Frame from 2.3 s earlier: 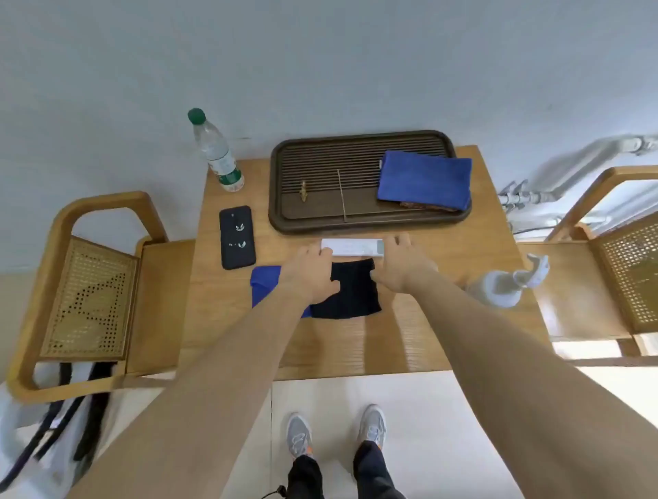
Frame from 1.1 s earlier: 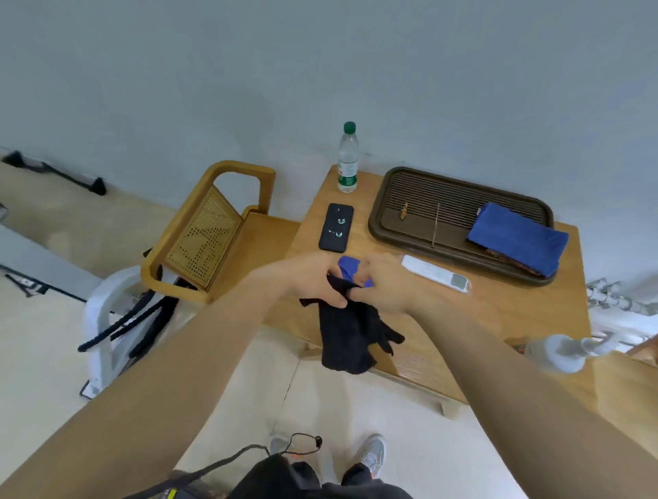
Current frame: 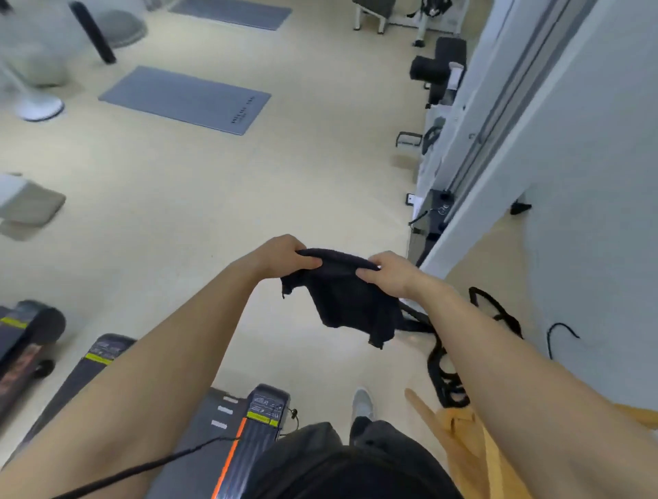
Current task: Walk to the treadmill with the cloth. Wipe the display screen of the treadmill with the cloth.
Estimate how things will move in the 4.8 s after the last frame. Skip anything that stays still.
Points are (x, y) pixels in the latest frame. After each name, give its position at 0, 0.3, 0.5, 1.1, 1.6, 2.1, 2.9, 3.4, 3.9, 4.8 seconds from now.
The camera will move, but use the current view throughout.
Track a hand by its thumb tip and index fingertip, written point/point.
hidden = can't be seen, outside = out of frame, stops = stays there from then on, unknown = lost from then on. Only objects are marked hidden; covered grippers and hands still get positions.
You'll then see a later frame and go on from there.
black cloth: (344, 291) (253, 232) (186, 241) outside outside hidden hidden hidden hidden hidden
left hand: (317, 262)/(302, 275) (223, 231)/(216, 248) (156, 231)/(157, 246) outside outside unknown
right hand: (357, 270)/(363, 281) (261, 209)/(277, 220) (187, 202)/(206, 209) outside outside unknown

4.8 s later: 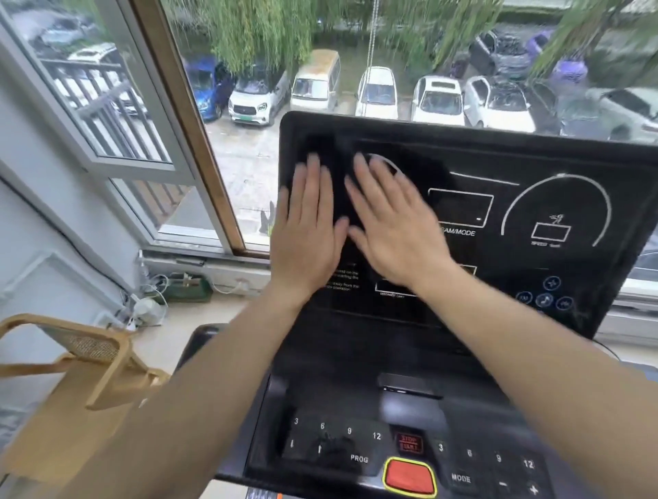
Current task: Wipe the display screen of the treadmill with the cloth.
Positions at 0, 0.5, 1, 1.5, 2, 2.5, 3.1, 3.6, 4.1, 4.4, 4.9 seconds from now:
black cloth: (339, 190) (346, 267) (433, 295) (528, 267) (538, 173) (521, 235) (495, 316) (517, 345) (515, 316) (556, 233) (524, 320)
left hand: (339, 213)/(316, 168) (347, 283)/(327, 242) (422, 321)/(419, 272) (507, 291)/(515, 238) (524, 207)/(508, 148) (504, 268)/(507, 216) (473, 323)/(484, 303) (502, 299)/(506, 280) (497, 281)/(500, 280) (561, 199)/(552, 202) (521, 293)/(517, 300)
right hand: (354, 222)/(357, 172) (358, 294)/(357, 250) (437, 328)/(450, 290) (515, 295)/(556, 258) (537, 214)/(581, 162) (514, 266)/(543, 223) (513, 340)/(506, 318) (544, 360)/(551, 339) (531, 324)/(539, 317) (574, 233)/(578, 220) (539, 313)/(539, 314)

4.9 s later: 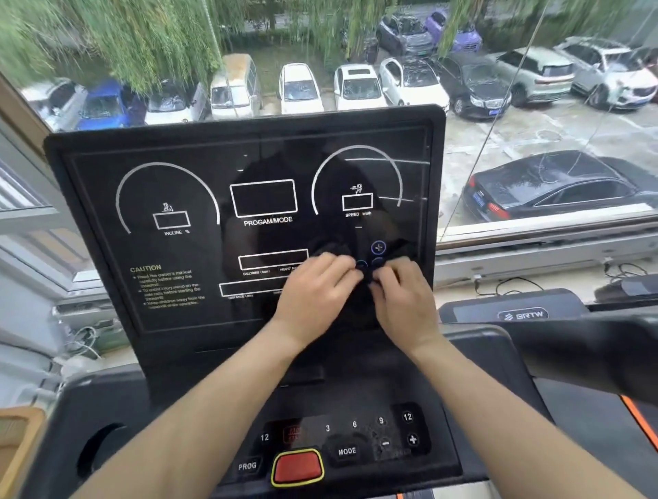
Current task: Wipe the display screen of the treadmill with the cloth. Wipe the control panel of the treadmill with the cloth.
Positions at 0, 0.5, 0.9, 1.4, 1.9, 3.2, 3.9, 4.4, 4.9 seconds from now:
black cloth: (363, 288) (373, 313) (349, 339) (216, 363) (303, 351) (288, 344) (198, 486) (203, 494) (213, 489)
left hand: (349, 265)/(351, 271) (355, 293)/(365, 291) (330, 339)/(332, 333) (191, 357)/(202, 344) (278, 342)/(288, 335) (255, 344)/(267, 327) (186, 483)/(184, 476) (189, 493)/(188, 486) (199, 497)/(196, 494)
right hand: (378, 278)/(381, 279) (388, 301)/(391, 302) (369, 327)/(369, 322) (236, 354)/(232, 346) (322, 337)/(320, 327) (311, 328)/(306, 317) (217, 480)/(222, 469) (217, 493)/(227, 485) outside/(233, 495)

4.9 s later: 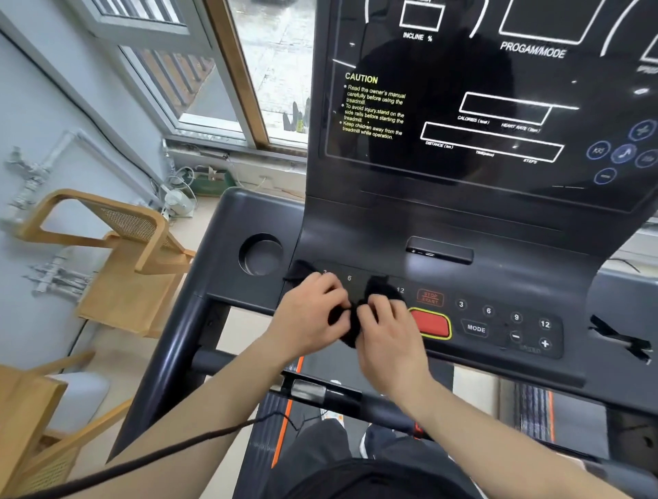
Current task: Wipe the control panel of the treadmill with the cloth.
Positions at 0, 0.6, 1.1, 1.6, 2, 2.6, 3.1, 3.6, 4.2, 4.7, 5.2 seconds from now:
black cloth: (353, 311) (369, 304) (416, 275) (433, 289) (523, 340) (523, 334) (528, 318) (516, 328) (534, 299) (448, 301) (445, 312)
left hand: (345, 311)/(340, 308) (354, 320)/(367, 300) (409, 285)/(399, 248) (413, 289)/(419, 272) (508, 359)/(502, 347) (495, 369)/(506, 341) (496, 320)/(505, 290) (499, 321)/(504, 315) (526, 282)/(523, 279) (430, 285)/(438, 284) (428, 306)/(440, 294)
right hand: (367, 330)/(364, 322) (372, 362)/(380, 321) (417, 316)/(427, 273) (435, 322)/(452, 284) (514, 385)/(529, 351) (516, 375)/(523, 343) (549, 342)/(569, 314) (521, 360)/(527, 329) (536, 316)/(549, 288) (443, 337)/(460, 297) (430, 348)/(460, 303)

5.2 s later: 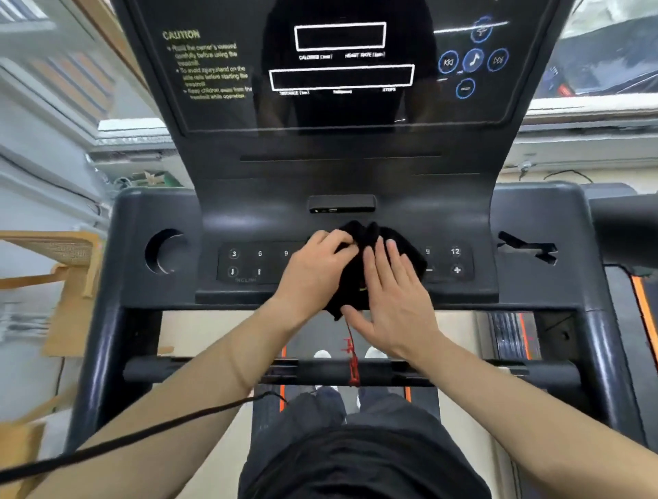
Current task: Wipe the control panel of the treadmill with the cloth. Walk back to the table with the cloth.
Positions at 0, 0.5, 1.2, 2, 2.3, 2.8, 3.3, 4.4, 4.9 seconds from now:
black cloth: (357, 264) (239, 279) (243, 257) (415, 286) (354, 362) outside outside outside outside
left hand: (339, 262)/(350, 248) (219, 285)/(226, 277) (229, 253)/(235, 242) (392, 292)/(409, 275) (342, 341)/(348, 338) outside outside unknown
right hand: (346, 303)/(373, 252) (237, 344)/(250, 276) (240, 300)/(254, 242) (403, 305)/(434, 270) (365, 357)/(360, 326) outside outside unknown

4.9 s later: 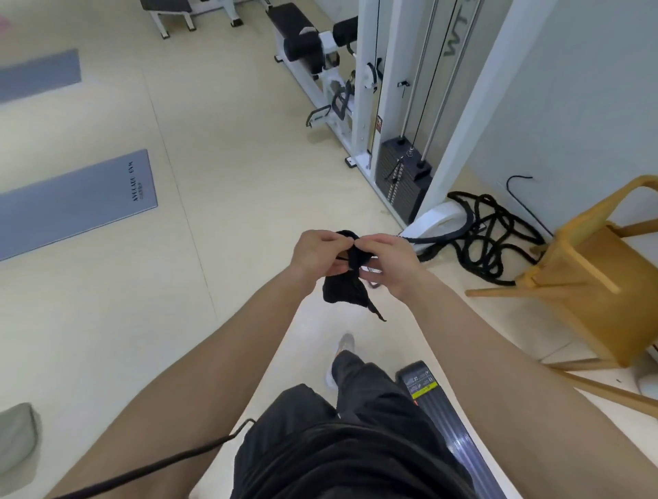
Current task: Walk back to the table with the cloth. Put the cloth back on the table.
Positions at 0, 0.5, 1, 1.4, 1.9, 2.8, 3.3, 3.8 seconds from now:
black cloth: (349, 276) (389, 202) (487, 190) (598, 259) outside outside outside outside
left hand: (349, 241)/(351, 248) (396, 186)/(396, 193) (510, 190)/(502, 196) (642, 256)/(636, 247) outside outside outside outside
right hand: (358, 245)/(355, 246) (391, 193)/(395, 191) (523, 197)/(519, 199) (632, 267)/(631, 262) outside outside outside outside

